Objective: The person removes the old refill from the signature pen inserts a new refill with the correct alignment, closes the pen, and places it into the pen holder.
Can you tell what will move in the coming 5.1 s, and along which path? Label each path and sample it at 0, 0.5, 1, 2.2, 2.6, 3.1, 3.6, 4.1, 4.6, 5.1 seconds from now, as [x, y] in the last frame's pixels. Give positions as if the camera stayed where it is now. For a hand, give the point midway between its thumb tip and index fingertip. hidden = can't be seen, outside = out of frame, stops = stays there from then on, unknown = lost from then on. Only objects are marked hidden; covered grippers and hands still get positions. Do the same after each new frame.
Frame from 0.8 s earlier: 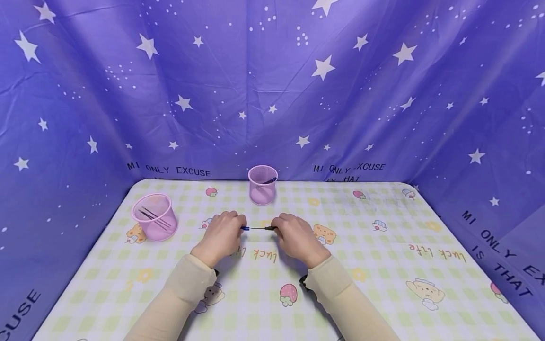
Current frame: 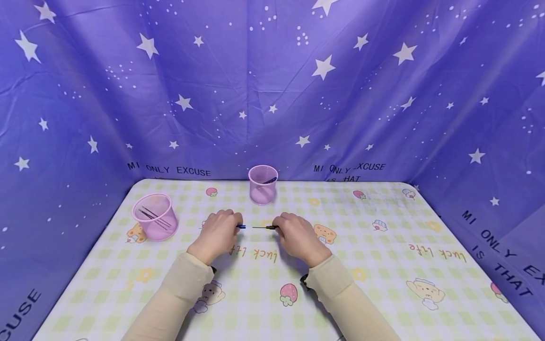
blue pen barrel: [241, 226] [239, 226] [238, 225] [239, 230] [240, 232] [240, 234] [239, 235] stops
left hand: [245, 230] [243, 230] [244, 228] [243, 231] [243, 233] [243, 235] [242, 236] stops

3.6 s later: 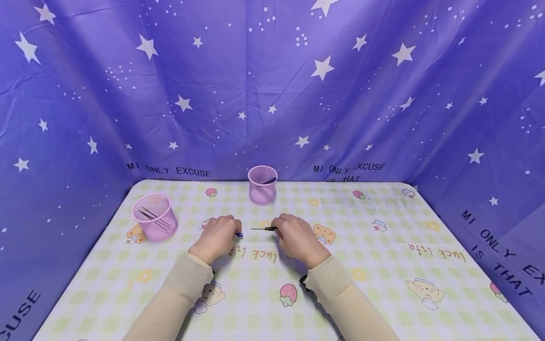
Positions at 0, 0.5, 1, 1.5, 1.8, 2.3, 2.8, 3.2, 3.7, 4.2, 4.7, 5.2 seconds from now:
blue pen barrel: [238, 235] [238, 237] [237, 238] [237, 238] [237, 238] [236, 238] [209, 238] stops
left hand: [242, 237] [240, 239] [238, 240] [239, 240] [239, 240] [243, 238] [246, 236] [249, 234] [253, 231] [255, 232] stops

